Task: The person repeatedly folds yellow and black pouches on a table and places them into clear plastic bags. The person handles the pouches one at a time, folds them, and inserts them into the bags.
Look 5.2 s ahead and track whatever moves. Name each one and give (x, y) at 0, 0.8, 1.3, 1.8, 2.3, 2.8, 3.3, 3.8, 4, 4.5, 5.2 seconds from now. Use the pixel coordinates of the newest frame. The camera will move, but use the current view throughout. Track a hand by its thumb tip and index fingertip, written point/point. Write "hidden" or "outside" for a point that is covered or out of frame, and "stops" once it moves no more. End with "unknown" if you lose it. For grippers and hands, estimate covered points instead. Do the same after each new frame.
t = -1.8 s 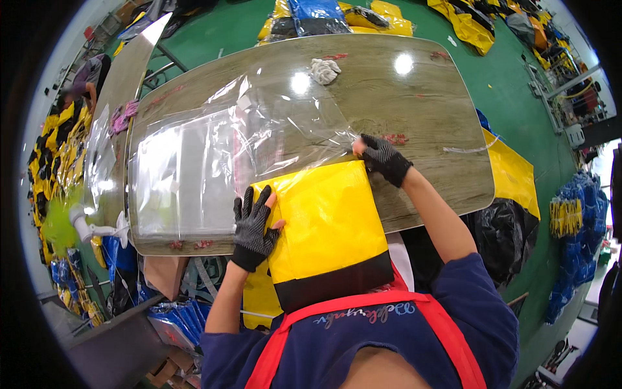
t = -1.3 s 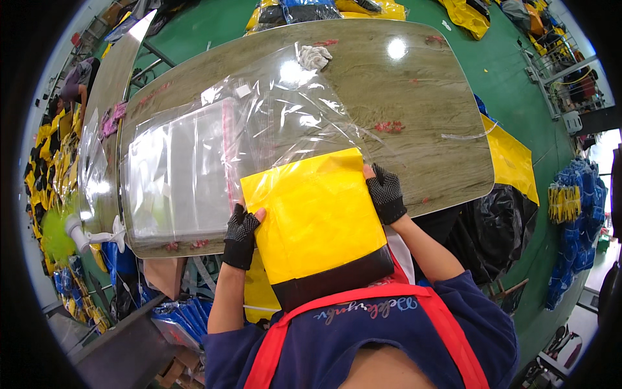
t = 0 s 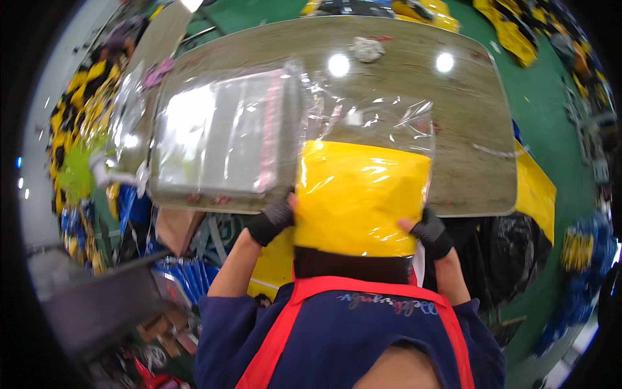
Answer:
folded yellow and black pouch: (360, 209) (395, 144) (420, 131) (463, 94) (489, 138) (466, 113) (505, 161) (404, 154) (387, 176) (392, 189) (391, 184)
clear plastic bag: (365, 170) (382, 120) (392, 98) (450, 57) (492, 132) (462, 118) (514, 130) (407, 137) (388, 162) (395, 164) (393, 162)
left hand: (315, 215)/(322, 202) (384, 223)/(385, 213) (469, 225)/(497, 200) (428, 221)/(435, 207) (439, 149)/(433, 61) (359, 36)/(378, 31) outside (355, 36)/(366, 54) (350, 83)/(347, 92) (342, 72)/(353, 76) (337, 75)/(343, 82)
right hand: (405, 218)/(403, 200) (428, 219)/(464, 175) (448, 200)/(457, 180) (504, 170)/(510, 148) (551, 178)/(557, 159) (536, 131)/(527, 115) unknown

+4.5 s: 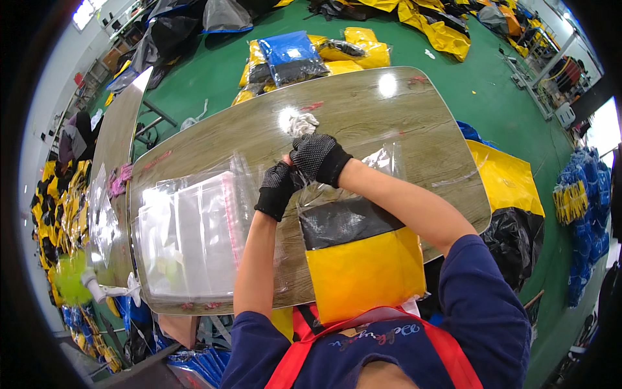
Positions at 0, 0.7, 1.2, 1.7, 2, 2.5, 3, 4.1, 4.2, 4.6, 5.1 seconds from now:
folded yellow and black pouch: (362, 258) (358, 256) (354, 270) (335, 273) (308, 83) hidden hidden hidden (435, 57) stops
clear plastic bag: (358, 233) (354, 235) (353, 263) (333, 265) (304, 82) hidden hidden hidden (435, 57) stops
yellow and black pouch with strap: (510, 209) (510, 209) (510, 209) (510, 209) (492, 205) (498, 189) (438, 219) (343, 185) (345, 183) (361, 176) (377, 181)
left hand: (284, 156)/(296, 155) (280, 162)/(288, 164) (277, 239)/(292, 225) (263, 232)/(272, 229) (279, 107)/(301, 110) (420, 112)/(442, 134) (289, 127)/(284, 109) (393, 206)/(402, 171) (395, 209)/(408, 175) (412, 206)/(421, 178) (356, 232)/(368, 204)
right hand: (293, 159)/(297, 158) (397, 118)/(397, 123) (429, 219)/(414, 207) (472, 225)/(472, 218) (461, 216)/(467, 215) (446, 272)/(439, 254) (338, 308)/(330, 286) (452, 113)/(448, 79) (446, 201)/(443, 183) (463, 152)/(461, 100) (423, 22)/(429, 7)

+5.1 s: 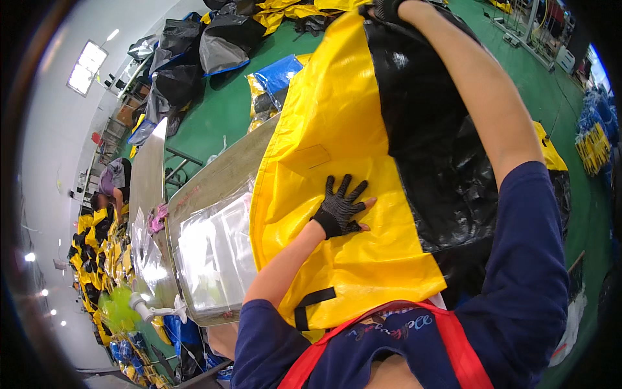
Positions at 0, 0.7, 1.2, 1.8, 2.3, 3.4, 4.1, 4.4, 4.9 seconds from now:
yellow and black pouch with strap: (369, 175) (369, 217) (377, 222) (368, 232) (392, 230) (361, 225) (348, 224) (362, 214) (378, 211)
left hand: (367, 227)/(373, 198) (259, 190)/(254, 176) (226, 227)/(232, 220) (249, 235)/(245, 226) (362, 274)/(369, 240) (244, 265)/(247, 262) (223, 249)/(228, 253) (259, 215)/(241, 198) (371, 198)/(363, 171)
right hand: (363, 19)/(364, 2) (453, 247)/(444, 231) (450, 251)/(439, 217) (464, 166)/(467, 143) (456, 265)/(452, 254) (408, 169)/(415, 166) (409, 171)/(415, 168) (405, 173)/(400, 165) (450, 170)/(455, 162)

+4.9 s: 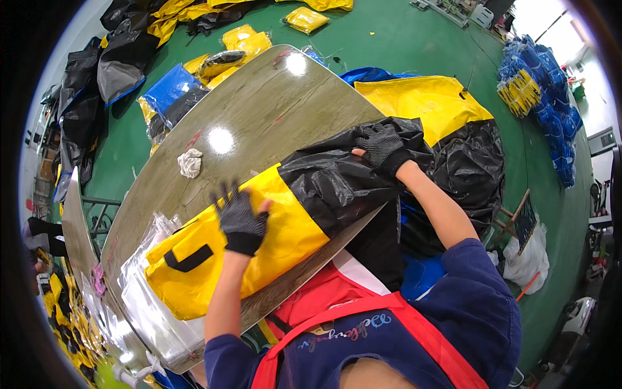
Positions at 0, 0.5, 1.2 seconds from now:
yellow and black pouch with strap: (287, 214) (293, 227) (254, 265)
left hand: (274, 204)/(259, 177) (343, 188)/(326, 158) (176, 277)/(156, 266)
right hand: (355, 150)/(361, 140) (413, 164)/(413, 158) (296, 256)/(270, 229)

